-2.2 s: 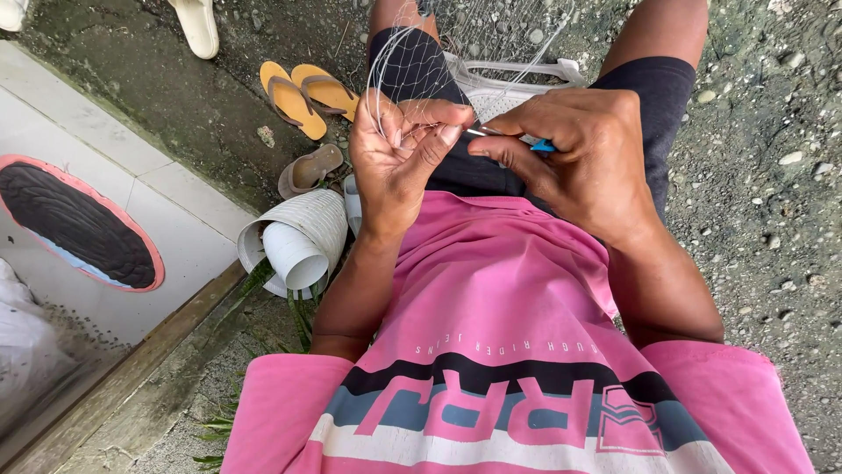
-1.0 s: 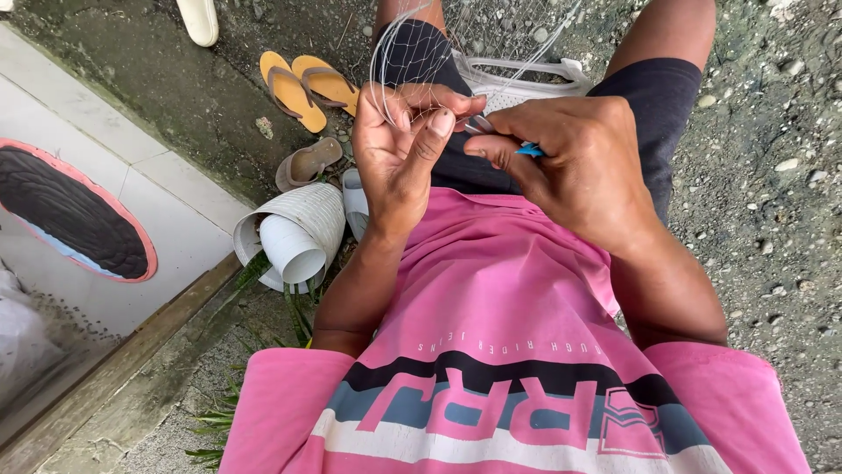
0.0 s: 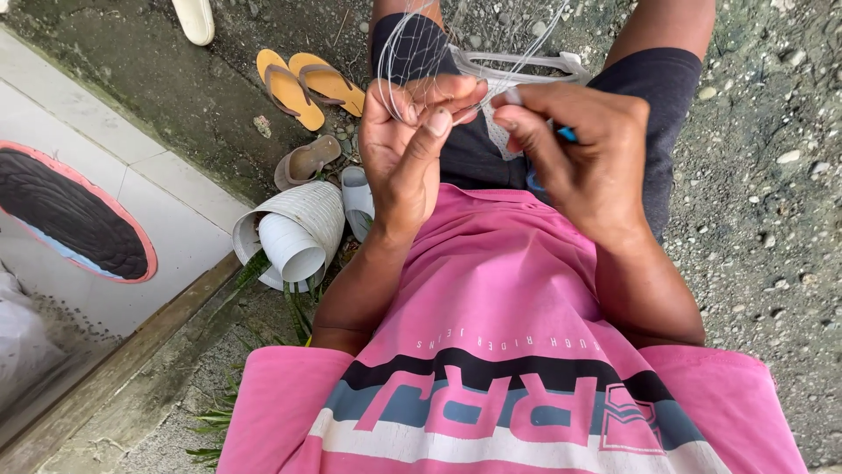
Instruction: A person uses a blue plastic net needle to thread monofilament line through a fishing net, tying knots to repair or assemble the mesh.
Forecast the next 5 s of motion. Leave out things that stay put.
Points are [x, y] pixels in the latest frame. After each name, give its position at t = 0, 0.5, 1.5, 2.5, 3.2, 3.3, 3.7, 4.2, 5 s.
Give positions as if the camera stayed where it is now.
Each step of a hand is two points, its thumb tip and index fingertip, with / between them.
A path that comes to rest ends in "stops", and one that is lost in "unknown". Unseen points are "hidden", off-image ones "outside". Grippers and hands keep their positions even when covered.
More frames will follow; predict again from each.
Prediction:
clear monofilament fishing net: [424, 59] [385, 50] [422, 49] [429, 21] [441, 26] [431, 19] [430, 3] outside [578, 63]
blue plastic net needle: [563, 133] [537, 143] [514, 161] [543, 98] [567, 105] [597, 81] [516, 100] [555, 69] [645, 114]
small metal clipper: [509, 99] [479, 127] [476, 112] [490, 73] [517, 64] [520, 48] hidden hidden hidden
left hand: [441, 120]/[414, 119] [393, 109]/[372, 113] [439, 117]/[415, 117] [397, 67]/[400, 61] [414, 73]/[415, 65] [408, 68]/[407, 59] [390, 46]/[389, 42] [411, 34]/[408, 22] [478, 48]/[496, 56]
right hand: [500, 110]/[502, 115] [460, 148]/[476, 133] [467, 123]/[489, 103] [479, 93]/[494, 95] [519, 74]/[517, 74] [545, 56]/[537, 58] [497, 110]/[502, 104] [513, 74]/[506, 57] [624, 92]/[619, 87]

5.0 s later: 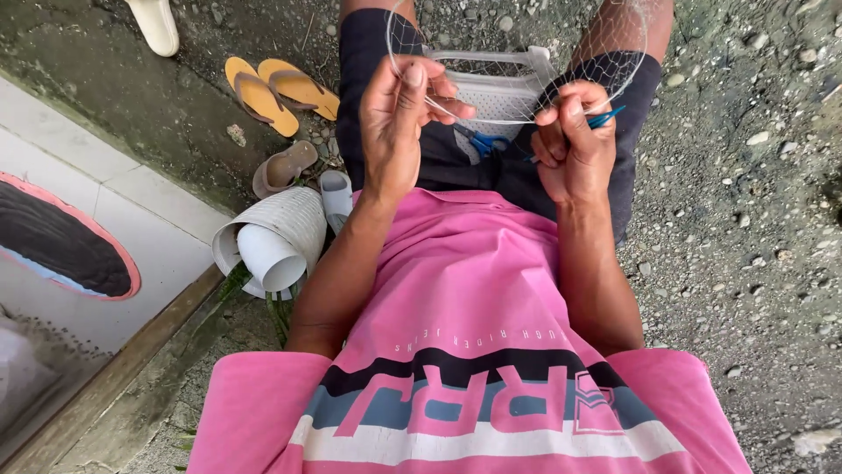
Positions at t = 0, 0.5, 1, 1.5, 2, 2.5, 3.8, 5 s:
clear monofilament fishing net: [520, 79] [535, 88] [528, 86] [533, 81] [527, 76] [525, 76] [493, 68] [474, 68]
blue plastic net needle: [592, 122] [590, 124] [593, 122] [594, 122] [589, 117] [588, 114] [613, 166] [750, 173]
left hand: [414, 74]/[437, 78] [413, 65]/[431, 95] [409, 78]/[422, 107] [413, 78]/[426, 96] [408, 80]/[421, 95] [413, 78]/[418, 103] [499, 133]/[443, 123] [466, 124]/[413, 103]
right hand: [570, 102]/[567, 97] [562, 103]/[559, 96] [568, 104]/[563, 92] [569, 104]/[564, 92] [569, 100]/[565, 89] [570, 96]/[565, 84] [540, 139]/[549, 136] [690, 132]/[704, 123]

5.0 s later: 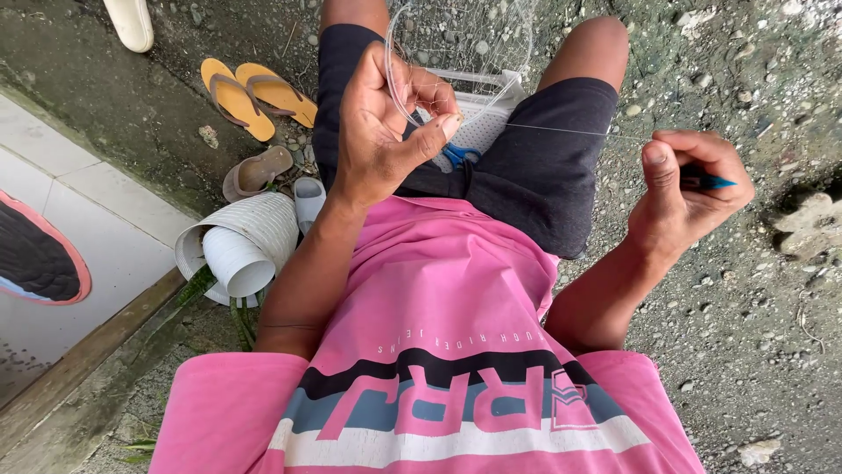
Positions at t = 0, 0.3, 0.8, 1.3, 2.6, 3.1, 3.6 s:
clear monofilament fishing net: [460, 68] [489, 73] [518, 89] [498, 117] [488, 98] [494, 101] [472, 100]
blue plastic net needle: [703, 182] [579, 172] [590, 139] [577, 140] [539, 164] [487, 153] [412, 273]
left hand: [452, 121]/[402, 98] [482, 130]/[434, 107] [483, 106]/[494, 78] [460, 121]/[465, 123] [461, 145]/[472, 142] [459, 158]/[467, 157] [459, 146]/[467, 150]
right hand: [652, 143]/[664, 136] [515, 156]/[536, 110] [553, 111]/[547, 104] [542, 114]/[542, 111] [515, 190]/[523, 132] [496, 157]/[507, 154] [408, 324]/[386, 318]

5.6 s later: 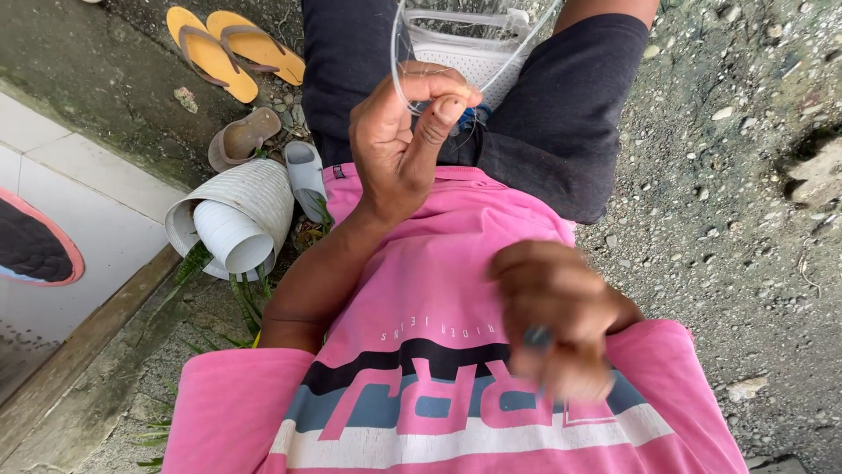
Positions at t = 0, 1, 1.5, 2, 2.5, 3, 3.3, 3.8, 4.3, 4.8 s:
clear monofilament fishing net: [458, 53] [397, 25] [390, 21] [439, 38] [442, 21] [483, 2] [463, 8] [451, 6] [444, 16] [438, 17]
blue plastic net needle: [537, 337] [581, 338] [637, 189] [457, 318] [777, 27] [754, 114] [722, 117] [656, 303] [674, 274] [420, 118]
left hand: [449, 96]/[461, 94] [394, 60]/[407, 57] [378, 51]/[393, 46] [403, 80]/[417, 75] [409, 91]/[422, 83] [426, 68]/[451, 55] [400, 70]/[411, 66] [445, 136]/[411, 123] [410, 101]/[407, 130] [390, 93]/[402, 123]
right hand: [515, 346]/[521, 338] [544, 334]/[527, 283] [616, 183]/[600, 139] [422, 278]/[394, 271] [732, 25]/outside [717, 108]/[678, 76] [683, 122]/[649, 84] [686, 339]/[550, 243] [711, 228]/[541, 213] [426, 108]/[442, 101]

